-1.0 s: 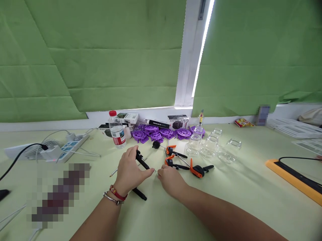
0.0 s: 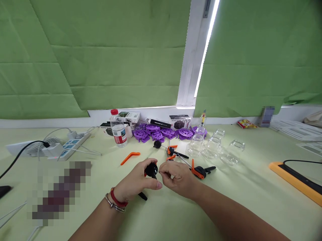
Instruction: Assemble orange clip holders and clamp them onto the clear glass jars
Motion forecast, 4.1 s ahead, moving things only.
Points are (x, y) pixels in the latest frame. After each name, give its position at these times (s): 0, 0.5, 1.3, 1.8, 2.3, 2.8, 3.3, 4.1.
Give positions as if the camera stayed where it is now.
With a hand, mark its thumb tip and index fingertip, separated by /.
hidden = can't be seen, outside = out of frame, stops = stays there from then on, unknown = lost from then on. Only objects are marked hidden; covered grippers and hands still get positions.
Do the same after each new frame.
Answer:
left hand: (160, 183)/(161, 165) (161, 187)/(163, 170) (163, 193)/(162, 175) (162, 196)/(165, 177) (161, 195)/(165, 176) (158, 189)/(161, 170) (157, 187)/(160, 166) (158, 180)/(152, 149)
right hand: (165, 172)/(161, 177) (163, 174)/(157, 178) (159, 179)/(156, 180) (158, 182)/(158, 182) (157, 182)/(158, 182) (158, 182)/(158, 178) (160, 184)/(160, 179) (154, 175)/(156, 184)

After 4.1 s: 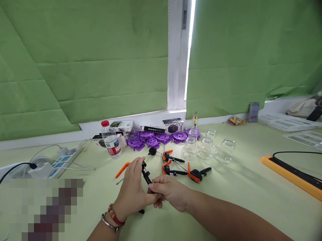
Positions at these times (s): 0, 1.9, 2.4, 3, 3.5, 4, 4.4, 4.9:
black and orange clip holder: (146, 175) (171, 156) stops
orange angled lever: (123, 168) (123, 168) (123, 168) (123, 168) (123, 168) (123, 168) (131, 164) (137, 153)
black round holder body with metal rod: (152, 151) (152, 151) (152, 151) (152, 147) (151, 143) (120, 169) (105, 170) (115, 167)
left hand: (154, 191)/(145, 159) (125, 170)/(121, 165) unknown
right hand: (147, 187)/(151, 196) (180, 161)/(178, 163) (186, 152)/(182, 153) (148, 162)/(147, 150) (151, 146)/(148, 139) (127, 170)/(119, 163) (122, 182)/(124, 179) (143, 155)/(141, 152)

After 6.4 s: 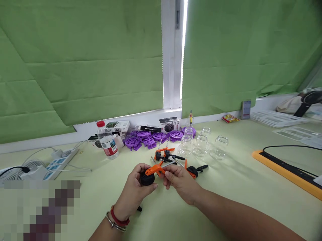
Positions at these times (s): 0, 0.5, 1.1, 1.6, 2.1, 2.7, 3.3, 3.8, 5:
orange angled lever: (155, 169) (154, 172) (151, 174) (117, 158) (122, 158) (151, 169) (146, 168) (127, 157) (143, 160)
black round holder body with metal rod: (146, 178) (145, 178) (144, 181) (114, 165) (119, 165) (146, 175) (142, 177) (125, 165) (139, 170)
black L-shaped clamp piece: (139, 209) (139, 209) (139, 209) (139, 209) (139, 209) (139, 209) (139, 209) (134, 200) (153, 182)
left hand: (158, 184)/(152, 171) (154, 178)/(153, 171) (141, 167)/(151, 171) (112, 159)/(115, 161) (115, 158)/(121, 157) (139, 164)/(149, 166) (141, 165)/(147, 167) (122, 162)/(127, 159) (135, 165)/(143, 161)
right hand: (164, 173)/(160, 172) (163, 176)/(159, 178) (160, 178)/(155, 173) (139, 181)/(135, 180) (134, 187)/(135, 187) (154, 157)/(154, 156) (148, 175)/(145, 178) (139, 202)/(140, 201) (152, 180)/(153, 189)

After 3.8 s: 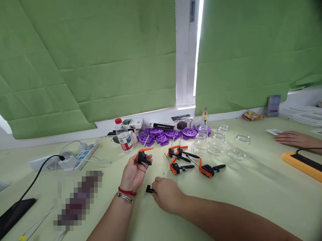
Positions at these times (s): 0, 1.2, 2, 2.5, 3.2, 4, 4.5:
orange angled lever: (143, 151) (158, 154) (160, 156) (161, 157) (163, 172) hidden hidden
black round holder body with metal rod: (141, 158) (155, 163) (157, 164) (160, 156) (164, 161) (162, 163) (165, 169)
black L-shaped clamp piece: (150, 190) (169, 174) (167, 173) (175, 178) (180, 180) (171, 175) (172, 179)
left hand: (138, 155)/(143, 152) (151, 158)/(158, 155) (153, 158)/(154, 155) (171, 176)/(158, 151) unknown
right hand: (155, 192)/(155, 192) (168, 173)/(168, 181) (166, 178)/(172, 186) (171, 175)/(172, 190) (173, 173)/(174, 189) (169, 177)/(169, 185) (167, 180)/(171, 187)

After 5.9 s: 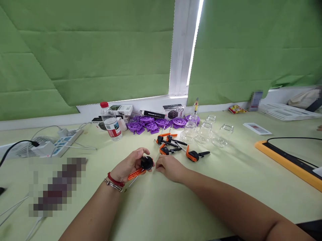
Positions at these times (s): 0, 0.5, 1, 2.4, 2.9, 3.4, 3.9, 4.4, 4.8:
orange angled lever: (136, 175) (140, 179) (142, 177) stops
black round holder body with metal rod: (147, 163) (151, 169) stops
black L-shaped clamp piece: (146, 161) (148, 160) (151, 161) stops
small metal nut: (155, 168) (155, 164) (154, 158) hidden hidden hidden hidden hidden hidden
left hand: (144, 149)/(149, 154) (151, 149)/(154, 160) (153, 149)/(159, 164) (156, 148)/(158, 162) (157, 150)/(158, 163) stops
right hand: (158, 169)/(157, 171) (163, 166)/(162, 168) (155, 158)/(153, 159) (154, 162)/(154, 162) (153, 164)/(156, 163) (154, 168)/(158, 163) (157, 172)/(159, 162) (157, 175)/(162, 164) (156, 175)/(160, 164)

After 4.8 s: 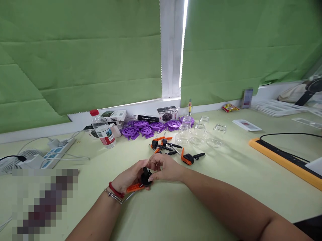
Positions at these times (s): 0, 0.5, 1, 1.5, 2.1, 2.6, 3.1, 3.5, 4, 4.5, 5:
orange angled lever: (134, 187) (134, 188) (134, 188) (136, 168) (137, 152) (135, 150) (131, 150) (128, 152) (127, 152) (128, 151) hidden
black round holder body with metal rod: (146, 178) (146, 178) (146, 178) (141, 162) (135, 159) (133, 158) (128, 155) (124, 156) (125, 157) hidden hidden
black L-shaped clamp piece: (145, 170) (145, 170) (145, 170) (149, 174) (147, 163) (148, 158) (142, 157) (134, 160) (137, 160) (137, 161) (136, 165)
black and orange clip holder: (160, 154) (160, 154) (160, 154) (160, 154) (160, 154) (156, 156) (154, 157) (138, 153) (136, 153) (136, 152) (133, 157)
black and orange clip holder: (156, 144) (156, 144) (156, 144) (156, 144) (156, 144) (156, 144) (156, 144) (156, 144) (153, 143) (149, 147) (144, 155)
left hand: (149, 158)/(154, 169) (149, 159)/(152, 169) (149, 159)/(152, 170) (157, 177)/(146, 157) (144, 157)/(136, 151) (141, 156)/(136, 157) (133, 154)/(128, 149) (126, 155)/(124, 151) (127, 152)/(124, 147) (132, 156)/(134, 148) (132, 156)/(133, 151)
right hand: (149, 184)/(154, 171) (149, 183)/(153, 171) (149, 182)/(157, 173) (147, 168)/(149, 184) (151, 165)/(154, 166) (156, 158)/(154, 158) (155, 162)/(155, 155) (138, 158)/(139, 152) (159, 147)/(155, 143) (162, 152)/(154, 148) (161, 153)/(153, 148)

